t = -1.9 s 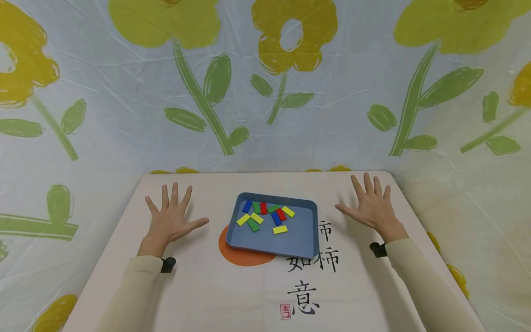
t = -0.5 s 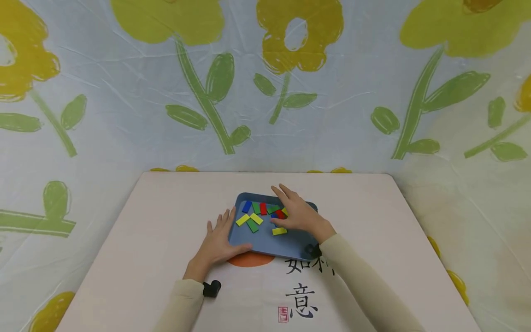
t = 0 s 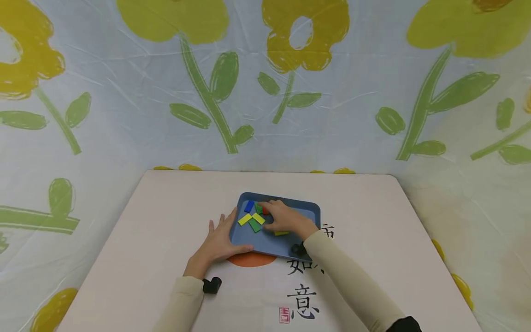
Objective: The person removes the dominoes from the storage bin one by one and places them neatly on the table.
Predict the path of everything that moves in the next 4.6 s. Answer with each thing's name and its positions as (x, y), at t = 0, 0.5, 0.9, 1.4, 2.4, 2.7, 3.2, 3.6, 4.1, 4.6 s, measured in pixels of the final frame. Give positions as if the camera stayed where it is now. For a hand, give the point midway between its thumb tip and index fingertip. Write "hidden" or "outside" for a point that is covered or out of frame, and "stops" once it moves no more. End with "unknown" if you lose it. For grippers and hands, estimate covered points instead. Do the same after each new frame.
yellow domino: (259, 219) (258, 219) (257, 220) (260, 220) (295, 200) (311, 195) (324, 200) stops
right hand: (259, 216) (256, 220) (254, 222) (259, 222) (295, 203) (311, 198) (326, 203) (325, 207) (325, 204) (321, 192)

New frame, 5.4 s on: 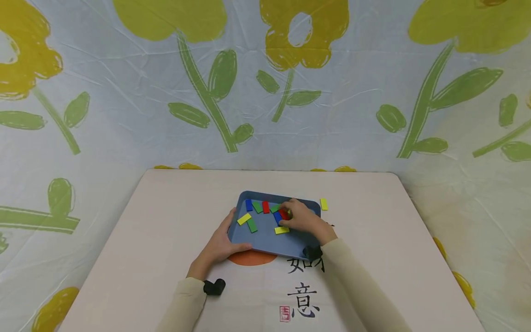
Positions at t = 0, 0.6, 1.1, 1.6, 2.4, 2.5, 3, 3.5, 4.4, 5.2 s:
blue domino: (278, 218) (275, 218) (273, 219) (273, 220) (282, 210) (288, 206) (311, 194) (327, 198) (331, 202) (331, 204)
right hand: (279, 218) (273, 220) (272, 222) (272, 223) (282, 213) (288, 209) (312, 197) (328, 201) (332, 206) (327, 201)

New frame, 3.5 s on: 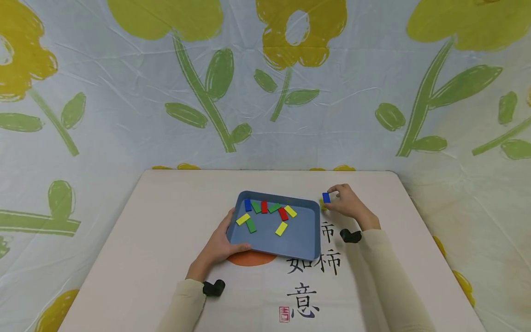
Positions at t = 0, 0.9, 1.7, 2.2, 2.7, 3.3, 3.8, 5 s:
yellow domino: (281, 229) (281, 229) (281, 229) (281, 229) (280, 229) (279, 229) (281, 228) (324, 199)
right hand: (327, 200) (331, 205) (326, 200) (301, 208) (285, 231) (277, 233) (280, 232) (325, 202)

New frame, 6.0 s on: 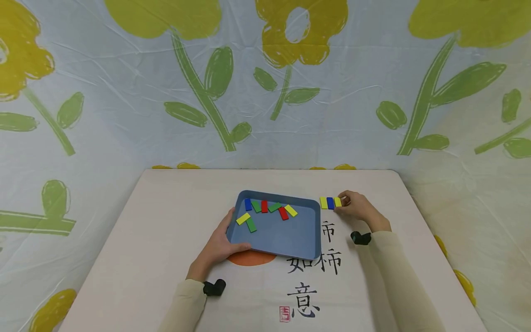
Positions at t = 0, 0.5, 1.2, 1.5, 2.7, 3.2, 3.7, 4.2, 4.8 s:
yellow domino: (291, 210) (291, 210) (291, 210) (291, 210) (289, 209) (289, 213) (288, 213) (289, 211) (300, 202)
right hand: (338, 205) (338, 205) (338, 206) (336, 198) (289, 209) (288, 215) (288, 215) (290, 213) (301, 204)

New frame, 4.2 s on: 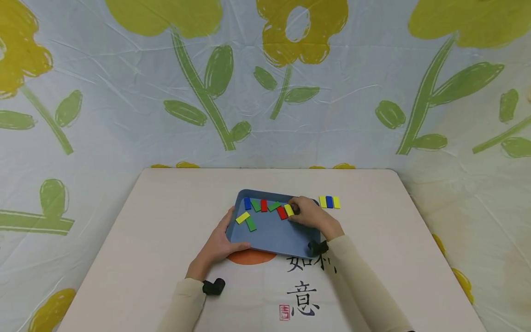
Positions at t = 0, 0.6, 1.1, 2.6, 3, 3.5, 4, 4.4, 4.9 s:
yellow domino: (289, 210) (300, 201) (310, 198) (343, 203) stops
right hand: (289, 212) (301, 203) (311, 201) (345, 205) (346, 204) (343, 201) (323, 189) (297, 198) (280, 206)

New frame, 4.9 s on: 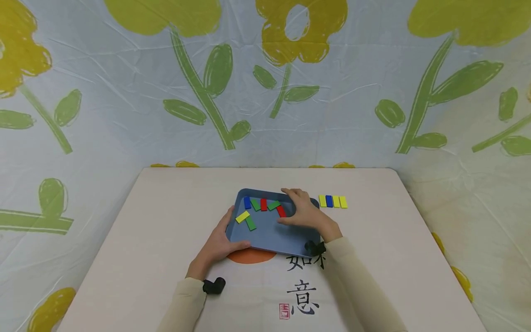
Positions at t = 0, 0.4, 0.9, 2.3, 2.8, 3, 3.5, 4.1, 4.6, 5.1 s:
red domino: (281, 211) (281, 211) (282, 211) (298, 201) (319, 198) (324, 198) (335, 200) (351, 202) stops
right hand: (280, 205) (278, 207) (280, 211) (297, 203) (318, 199) (323, 200) (335, 201) (350, 202) (350, 203) (350, 198)

